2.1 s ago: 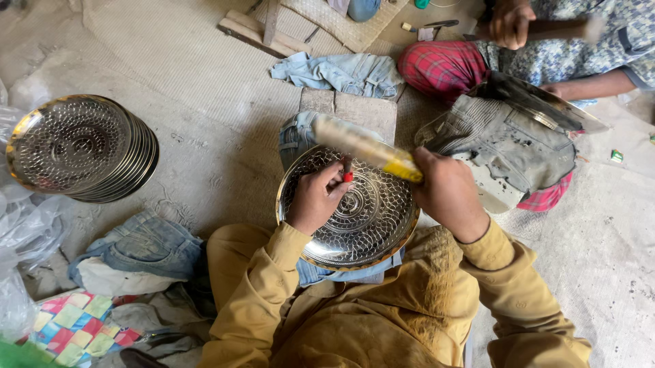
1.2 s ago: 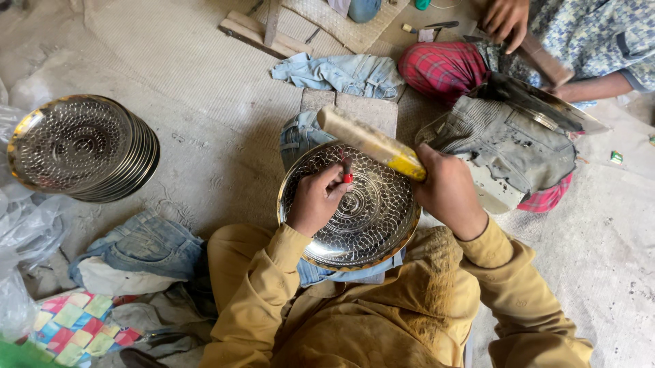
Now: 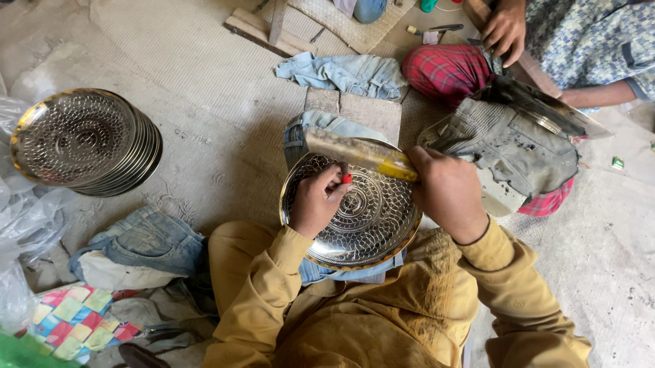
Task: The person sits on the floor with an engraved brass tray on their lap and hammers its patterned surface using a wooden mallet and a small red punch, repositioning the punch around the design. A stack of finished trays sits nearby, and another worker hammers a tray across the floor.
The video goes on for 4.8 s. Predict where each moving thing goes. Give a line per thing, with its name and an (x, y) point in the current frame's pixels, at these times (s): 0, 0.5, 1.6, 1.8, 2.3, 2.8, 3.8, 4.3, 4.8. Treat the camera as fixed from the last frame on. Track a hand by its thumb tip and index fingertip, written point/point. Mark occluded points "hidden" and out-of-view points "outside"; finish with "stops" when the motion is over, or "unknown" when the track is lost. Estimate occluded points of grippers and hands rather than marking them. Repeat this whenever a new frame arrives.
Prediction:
wooden mallet with yellow tape: (366, 155) (363, 156) (358, 160) (357, 160) (350, 158) (348, 153) (380, 126) (456, 220) (437, 204)
small red punch: (346, 177) (345, 178) (342, 179) (341, 180) (338, 181) (338, 181) (285, 231) (311, 143) (369, 181)
left hand: (348, 185)/(345, 171) (348, 185)/(344, 172) (347, 186)/(341, 180) (346, 186)/(340, 178) (343, 188)/(340, 178) (343, 188)/(340, 179) (296, 237)/(285, 222) (314, 152)/(312, 138) (367, 189)/(376, 169)
right hand: (422, 177)/(410, 157) (419, 180)/(409, 161) (415, 176)/(404, 158) (415, 177)/(401, 153) (408, 173)/(398, 159) (407, 175)/(395, 151) (387, 158)/(395, 151) (407, 230)/(414, 230) (419, 227)/(427, 222)

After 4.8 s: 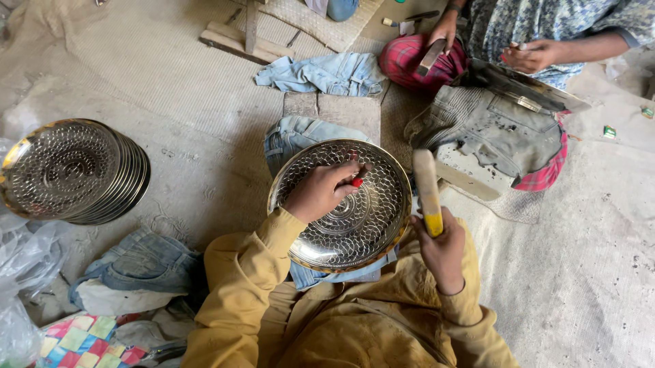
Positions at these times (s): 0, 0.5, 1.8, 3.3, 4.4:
wooden mallet with yellow tape: (429, 195) (411, 169) (398, 158) (385, 160) (390, 150)
right hand: (413, 219)/(421, 214) (417, 199)/(425, 195) (415, 189)/(420, 180) (422, 187)/(419, 168) (410, 179)/(418, 171)

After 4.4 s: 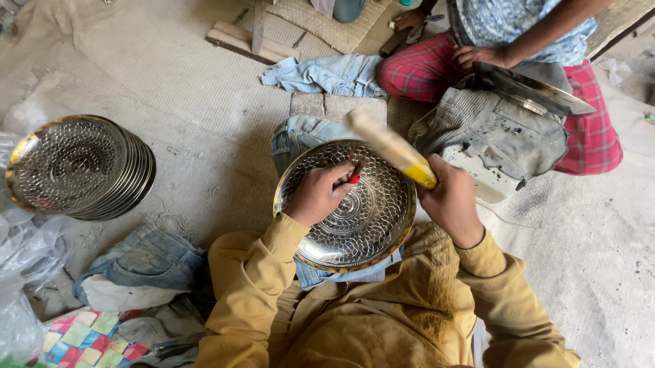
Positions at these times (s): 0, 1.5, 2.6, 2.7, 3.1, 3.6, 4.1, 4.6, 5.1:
wooden mallet with yellow tape: (395, 151) (386, 150) (374, 152) (372, 154) (370, 154) (365, 152) (359, 158) stops
small red punch: (355, 177) (354, 177) (347, 177) (348, 177) (346, 176) (344, 178) stops
left hand: (353, 186)/(356, 169) (352, 186)/(354, 167) (347, 186)/(347, 168) (348, 185)/(347, 173) (346, 186)/(344, 172) (344, 188)/(344, 172) (344, 188)/(341, 178) stops
right hand: (415, 180)/(423, 172) (417, 176)/(420, 163) (418, 177)/(411, 162) (416, 176)/(413, 163) (417, 174)/(411, 159) (412, 176)/(407, 159) (412, 178)/(401, 158) (411, 177)/(400, 155) (411, 175)/(398, 151)

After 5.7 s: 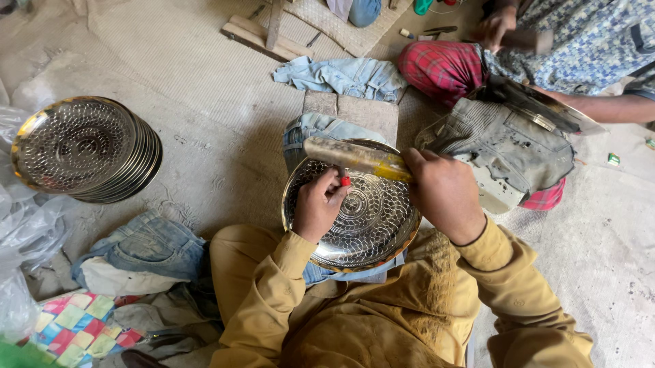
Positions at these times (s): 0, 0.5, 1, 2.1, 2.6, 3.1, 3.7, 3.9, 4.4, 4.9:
wooden mallet with yellow tape: (361, 159) (360, 156) (356, 154) (353, 163) (350, 161) (347, 161) (344, 159) (342, 159) (373, 148) (452, 148)
small red punch: (345, 180) (343, 181) (342, 183) (341, 184) (340, 185) (338, 184) (337, 185) (337, 186) (294, 217) (288, 211)
left hand: (350, 187)/(345, 181) (346, 188)/(343, 180) (346, 188)/(344, 181) (344, 191)/(341, 184) (345, 190)/(341, 183) (344, 192)/(340, 181) (344, 192)/(339, 184) (344, 192)/(338, 186) (304, 216)/(297, 211) (301, 216)/(293, 207)
right hand: (418, 177)/(406, 156) (415, 179)/(405, 156) (413, 178)/(404, 152) (413, 176)/(399, 154) (412, 178)/(397, 154) (408, 175)/(397, 154) (405, 175)/(396, 155) (402, 175)/(392, 152) (415, 176)/(420, 163) (406, 173)/(415, 167)

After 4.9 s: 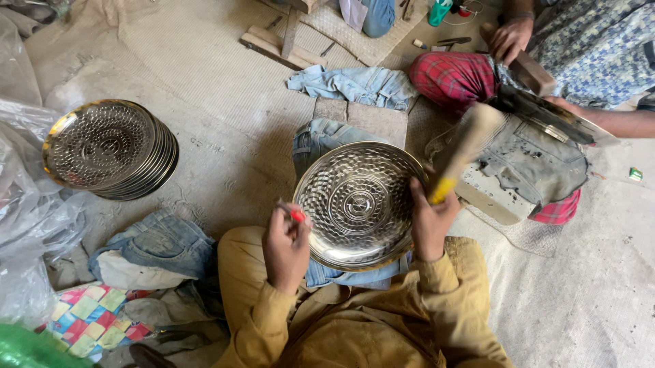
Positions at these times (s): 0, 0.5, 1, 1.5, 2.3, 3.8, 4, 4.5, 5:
wooden mallet with yellow tape: (461, 156) (458, 246) (434, 203) (424, 190) (424, 179) (417, 173) (409, 176) (415, 167) (407, 172)
small red punch: (295, 214) (353, 172) (380, 186) (377, 187) (378, 185) (374, 182) stops
left hand: (307, 220)/(300, 210) (356, 175)/(356, 166) (374, 196)/(390, 172) (374, 195)/(383, 178) (375, 192)/(381, 176) (370, 193)/(376, 174) (371, 190)/(377, 174) (369, 191)/(377, 174) (368, 191)/(372, 179)
right hand: (413, 181)/(423, 175) (419, 259)/(421, 250) (428, 247)/(440, 224) (436, 228)/(449, 208) (436, 217)/(445, 196) (430, 211)/(442, 188) (425, 214)/(436, 189) (431, 205)/(441, 182) (426, 208)/(439, 183)

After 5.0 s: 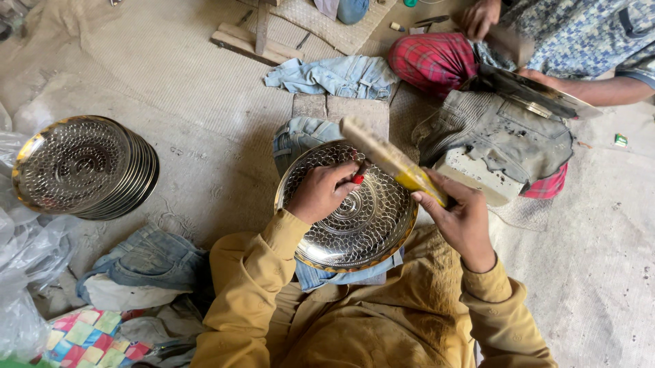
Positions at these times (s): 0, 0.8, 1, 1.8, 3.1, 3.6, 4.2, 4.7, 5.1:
wooden mallet with yellow tape: (394, 163) (395, 156) (397, 154) (384, 164) (381, 165) (385, 158) (430, 211) hidden hidden
small red punch: (359, 177) (357, 175) (355, 176) (354, 178) (350, 177) (348, 174) (215, 220) (250, 223) (255, 224)
left hand: (357, 185)/(360, 173) (356, 185)/(361, 166) (355, 187)/(357, 170) (351, 185)/(355, 169) (348, 186)/(350, 175) (349, 182)/(350, 167) (228, 208)/(214, 203) (257, 218)/(249, 213) (260, 223)/(254, 216)
right hand: (416, 198)/(426, 171) (416, 194)/(427, 164) (417, 191)/(425, 165) (408, 199)/(419, 171) (405, 200)/(416, 172) (407, 193)/(422, 167) (424, 234)/(422, 234) (385, 251)/(389, 236) (379, 240)/(380, 222)

